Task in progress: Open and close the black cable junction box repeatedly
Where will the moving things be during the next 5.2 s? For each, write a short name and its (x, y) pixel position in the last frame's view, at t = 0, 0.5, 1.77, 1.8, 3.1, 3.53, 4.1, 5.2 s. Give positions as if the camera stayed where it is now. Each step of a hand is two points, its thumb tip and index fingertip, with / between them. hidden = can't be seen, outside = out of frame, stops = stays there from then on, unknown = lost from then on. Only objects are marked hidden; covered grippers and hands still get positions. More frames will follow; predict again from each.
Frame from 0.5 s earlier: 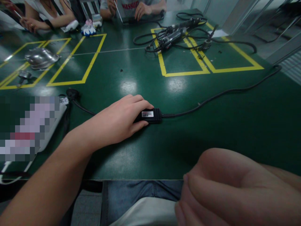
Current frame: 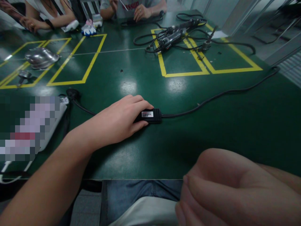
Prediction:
black junction box cover with white label: (150, 115) (149, 113) (141, 101) (141, 101) (141, 101) (141, 101) (144, 103) (147, 114)
left hand: (144, 121)/(151, 114) (147, 119)/(153, 112) (137, 118)/(134, 118) (138, 118)/(134, 118) (134, 117)/(131, 119) (139, 106)/(143, 102) (143, 110)/(147, 97) (145, 121)/(149, 111)

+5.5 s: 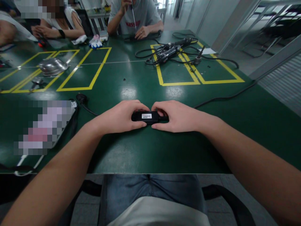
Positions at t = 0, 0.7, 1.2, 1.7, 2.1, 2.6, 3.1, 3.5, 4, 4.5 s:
black junction box cover with white label: (147, 116) (140, 105) (141, 106) (141, 106) (141, 106) (140, 106) (147, 114) (148, 117) stops
left hand: (144, 123)/(148, 114) (138, 110)/(140, 103) (136, 121)/(133, 121) (133, 120)/(135, 118) (132, 121)/(132, 122) (140, 108)/(144, 104) (147, 118)/(153, 109) (147, 123)/(152, 116) (145, 124)/(151, 117) (145, 124)/(151, 115)
right hand: (152, 126)/(154, 118) (158, 122)/(160, 115) (156, 120)/(158, 118) (159, 120)/(159, 119) (159, 119)/(161, 120) (160, 121)/(160, 119) (167, 121)/(159, 112) (164, 124)/(155, 116) (158, 127)/(153, 118) (158, 127)/(153, 118)

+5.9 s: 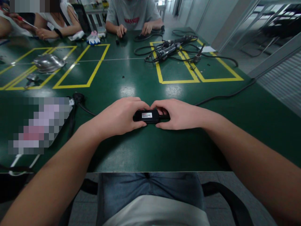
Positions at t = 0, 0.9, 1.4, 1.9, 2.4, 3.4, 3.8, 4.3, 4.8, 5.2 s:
black junction box cover with white label: (147, 116) (147, 116) (148, 116) (148, 115) (147, 116) (147, 115) (147, 115) (147, 115) (139, 102) (140, 102)
left hand: (144, 123)/(148, 114) (144, 122)/(148, 113) (144, 122)/(148, 113) (144, 122)/(148, 113) (144, 122)/(146, 115) (146, 122)/(149, 115) (144, 123)/(147, 113) (146, 122)/(148, 114) (138, 107)/(139, 98) (139, 115)/(134, 115)
right hand: (157, 126)/(152, 117) (154, 120)/(153, 117) (155, 120)/(151, 117) (154, 119)/(150, 116) (154, 120)/(150, 114) (154, 119)/(150, 115) (154, 115)/(150, 115) (154, 109)/(149, 115) (160, 113)/(159, 110) (158, 121)/(160, 117)

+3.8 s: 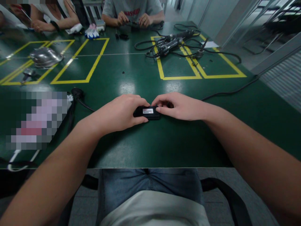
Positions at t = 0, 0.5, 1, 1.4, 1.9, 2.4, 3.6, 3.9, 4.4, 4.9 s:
black junction box cover with white label: (148, 112) (148, 112) (139, 98) (141, 98) (141, 98) (141, 98) (148, 106) (149, 113) (150, 112) (142, 102)
left hand: (145, 119)/(148, 110) (146, 118)/(148, 111) (138, 103)/(140, 95) (140, 112)/(135, 111) (139, 117)/(134, 117) (135, 118)/(134, 117) (147, 113)/(151, 102) (147, 121)/(151, 112) (149, 118)/(152, 110) (141, 106)/(141, 99)
right hand: (154, 112)/(150, 111) (155, 106)/(150, 111) (161, 109)/(160, 107) (158, 117)/(161, 113) (157, 117)/(161, 115) (163, 117)/(163, 116) (164, 122)/(160, 107) (159, 125)/(156, 108) (160, 126)/(158, 109) (160, 122)/(162, 111)

